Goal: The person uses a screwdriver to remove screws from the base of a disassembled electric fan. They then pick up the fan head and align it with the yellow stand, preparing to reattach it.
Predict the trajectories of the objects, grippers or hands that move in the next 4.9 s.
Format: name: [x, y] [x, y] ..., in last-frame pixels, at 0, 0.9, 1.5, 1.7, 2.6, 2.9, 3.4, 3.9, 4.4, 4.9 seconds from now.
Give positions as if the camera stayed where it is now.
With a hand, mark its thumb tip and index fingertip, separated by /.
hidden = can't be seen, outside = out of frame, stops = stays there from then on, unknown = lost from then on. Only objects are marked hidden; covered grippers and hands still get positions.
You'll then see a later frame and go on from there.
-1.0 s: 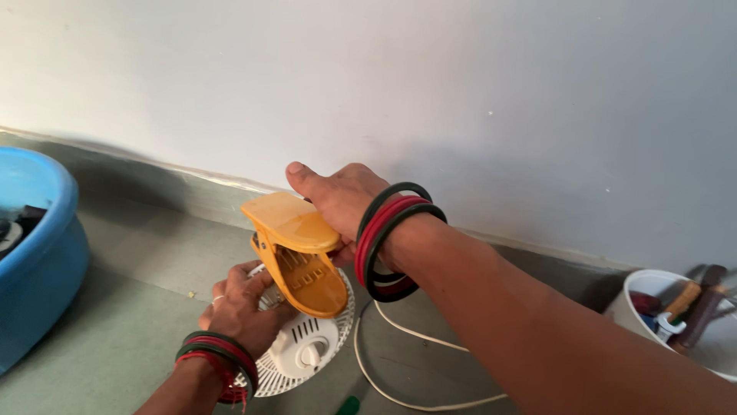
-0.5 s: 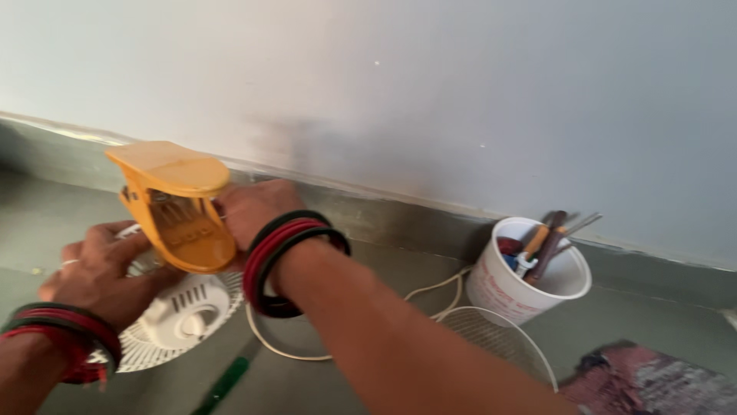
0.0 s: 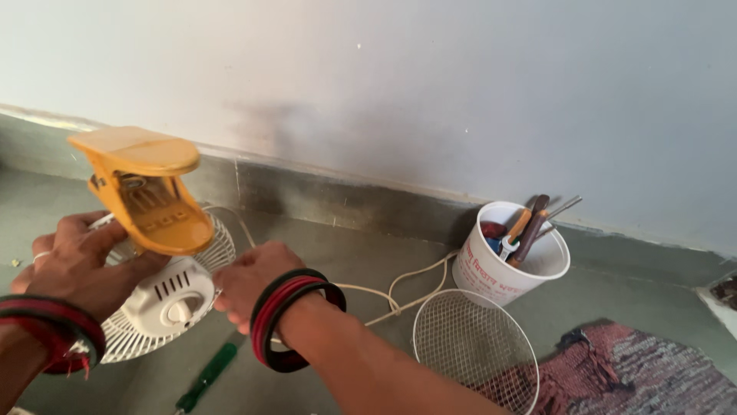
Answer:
yellow clip stand: [144, 188] [141, 170] [166, 186] [170, 210] [70, 258] [34, 265] [19, 273] [24, 272] [43, 268] [52, 248]
white fan head with rear grille: [161, 290] [157, 282] [168, 288] [173, 301] [159, 308] [156, 307] [154, 310] [151, 311] [155, 308] [157, 306]
bolt with white knob: hidden hidden hidden [252, 347] [163, 247] [171, 241] [168, 276] [162, 267] stops
left hand: [168, 259]/[138, 235] [170, 242]/[162, 222] [183, 256]/[149, 225] [177, 277]/[162, 239] [152, 253]/[156, 211] [151, 257]/[157, 217] [148, 259]/[155, 222] [149, 267]/[154, 229] [133, 276]/[138, 239] [135, 283]/[134, 243]
right hand: [217, 272]/[221, 293] outside [299, 410]/[301, 403] [251, 331]/[251, 327] [169, 247]/[173, 239] [180, 240]/[179, 234] [172, 274]/[177, 267] [169, 267]/[172, 261] [174, 255]/[181, 254] [164, 258]/[173, 252]

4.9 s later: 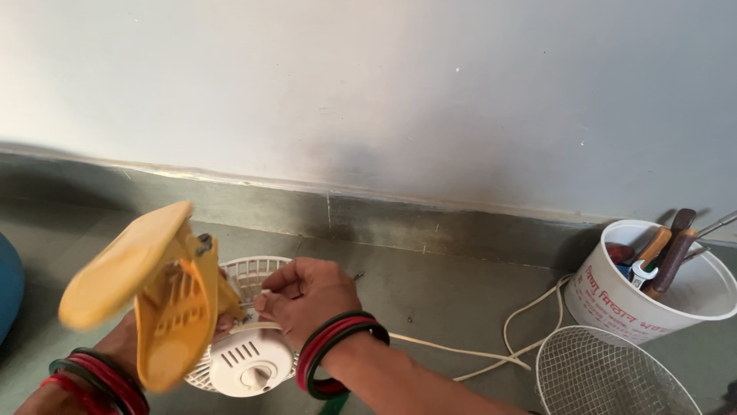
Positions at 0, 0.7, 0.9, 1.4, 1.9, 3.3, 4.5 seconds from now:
yellow clip stand: [161, 290] [159, 287] [162, 294] [175, 266] [128, 273] [115, 283] [151, 262]
white fan head with rear grille: [251, 344] [248, 348] [245, 352] [245, 338] [224, 340] [224, 339] [237, 329]
bolt with white knob: [257, 303] [258, 309] [255, 309] [262, 314] [250, 319] [230, 326] [248, 314]
left hand: [231, 322]/[227, 280] [229, 332]/[228, 285] [229, 332]/[229, 291] [207, 327]/[208, 281] [182, 326]/[188, 279] [187, 316]/[206, 285] [219, 299]/[223, 263]
right hand: [259, 300]/[266, 292] [262, 308]/[257, 295] [259, 304]/[264, 298] [251, 326]/[268, 317] [246, 345]/[268, 318] [231, 341]/[247, 327] [244, 320]/[260, 311]

